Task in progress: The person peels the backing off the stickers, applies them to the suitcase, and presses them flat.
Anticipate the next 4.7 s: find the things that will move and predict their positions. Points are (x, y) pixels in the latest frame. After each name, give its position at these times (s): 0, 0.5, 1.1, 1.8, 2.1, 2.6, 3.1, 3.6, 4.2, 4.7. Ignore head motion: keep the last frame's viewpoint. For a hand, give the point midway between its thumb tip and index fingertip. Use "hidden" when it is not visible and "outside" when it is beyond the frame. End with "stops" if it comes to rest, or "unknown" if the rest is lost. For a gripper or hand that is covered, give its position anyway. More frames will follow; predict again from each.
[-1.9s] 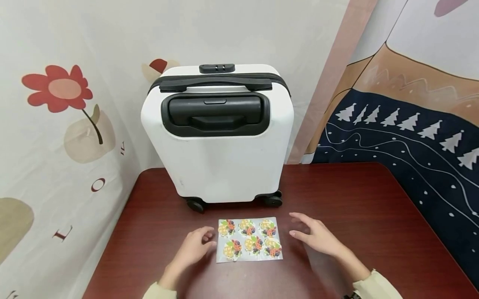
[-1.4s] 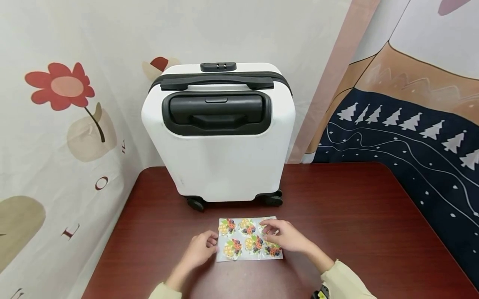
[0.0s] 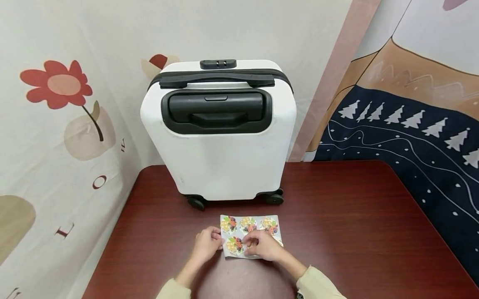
white sticker backing sheet: (251, 237) (253, 237) (254, 237) (254, 235) (253, 232) (251, 222) (254, 227) stops
colorful floral sticker: (235, 245) (237, 246) (239, 245) (239, 243) (241, 240) (247, 230) (246, 235) stops
colorful floral sticker: (228, 223) (231, 223) (232, 223) (232, 221) (234, 218) (236, 208) (241, 208) (246, 209) stops
left hand: (215, 238) (217, 237) (219, 236) (220, 236) (222, 233) (226, 222) (227, 223) (230, 223) stops
right hand: (237, 250) (234, 255) (235, 255) (238, 254) (241, 251) (247, 241) (245, 231) (239, 230) stops

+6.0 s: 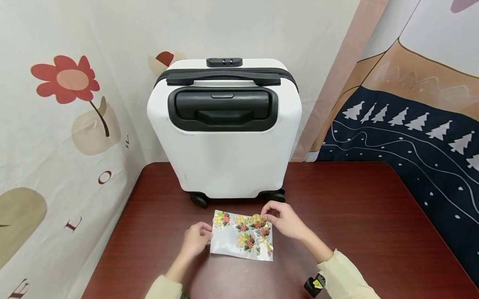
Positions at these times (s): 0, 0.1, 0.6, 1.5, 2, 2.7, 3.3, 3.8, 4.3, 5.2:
colorful floral sticker: (258, 221) (258, 220) (254, 216) (250, 212) (249, 212) (259, 181) (270, 151) (275, 143) stops
left hand: (204, 234) (203, 231) (236, 220) (232, 217) (232, 216) (240, 182) (252, 152) (257, 144) (256, 142) (259, 149)
right hand: (255, 218) (256, 216) (255, 212) (254, 212) (251, 214) (262, 184) (276, 155) (280, 147) stops

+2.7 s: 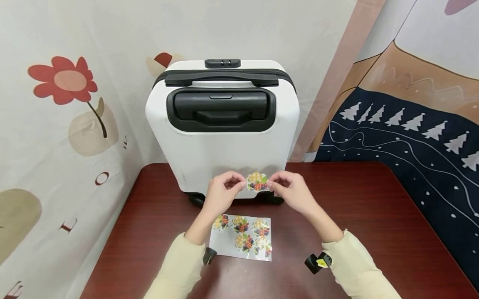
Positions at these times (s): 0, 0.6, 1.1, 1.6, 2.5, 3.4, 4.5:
colorful floral sticker: (257, 181) (268, 152) (273, 144) stops
left hand: (239, 183) (250, 152) (255, 145) (254, 142) (257, 150) stops
right hand: (261, 184) (274, 156) (278, 147) (276, 145) (276, 146) (267, 153) (270, 149)

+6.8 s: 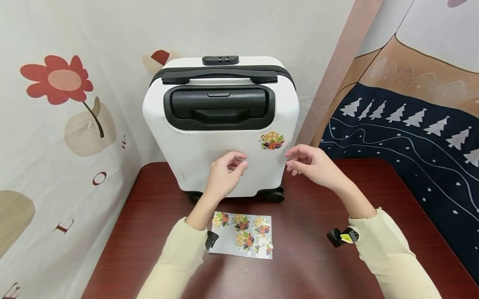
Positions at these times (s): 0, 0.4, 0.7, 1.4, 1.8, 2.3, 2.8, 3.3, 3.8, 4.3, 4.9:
white sticker backing sheet: (242, 235) (242, 235) (242, 235) (242, 235) (241, 235) (241, 234) (242, 234) (244, 234) (255, 239) (256, 235) (251, 222)
colorful floral sticker: (221, 220) (221, 220) (221, 220) (221, 220) (220, 219) (220, 219) (221, 217) (230, 214) (246, 216) (249, 212) (255, 204)
left hand: (241, 162) (229, 181) (223, 199) (213, 222) (206, 225) (204, 225) (207, 222) (216, 218) (231, 218) (234, 213) (241, 201)
right hand: (281, 162) (280, 185) (275, 203) (265, 223) (259, 230) (256, 235) (255, 237) (255, 229) (251, 216) (255, 214) (262, 211)

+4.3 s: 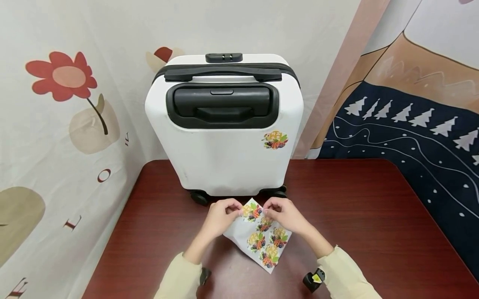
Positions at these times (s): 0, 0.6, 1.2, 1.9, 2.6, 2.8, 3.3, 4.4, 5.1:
white sticker backing sheet: (258, 234) (253, 222) (255, 226) (252, 227) (251, 230) (250, 231) (248, 231) (237, 240) (237, 240)
colorful floral sticker: (251, 211) (259, 204) (260, 205) (259, 207) (259, 208) (260, 210) (263, 207) (267, 206) (263, 207)
left hand: (236, 212) (244, 200) (247, 201) (249, 203) (246, 201) (246, 202) (235, 199) (216, 207) (246, 207)
right hand: (257, 213) (264, 210) (260, 199) (259, 202) (260, 204) (260, 205) (263, 204) stops

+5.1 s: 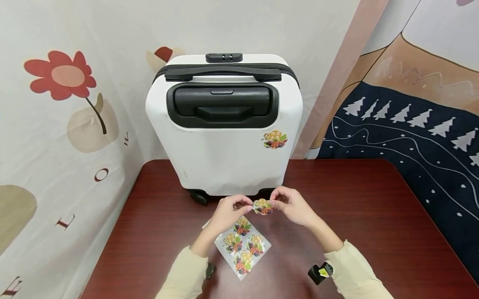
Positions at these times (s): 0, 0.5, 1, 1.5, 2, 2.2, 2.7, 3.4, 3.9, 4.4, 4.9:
colorful floral sticker: (263, 207) (262, 207) (257, 199) (254, 188) (247, 172) (245, 167) (241, 155) (237, 143) stops
left hand: (245, 207) (247, 206) (240, 199) (237, 186) (230, 171) (227, 167) (222, 154) (217, 142) stops
right hand: (264, 204) (263, 202) (262, 199) (258, 190) (252, 176) (250, 171) (246, 158) (242, 147) (241, 143) stops

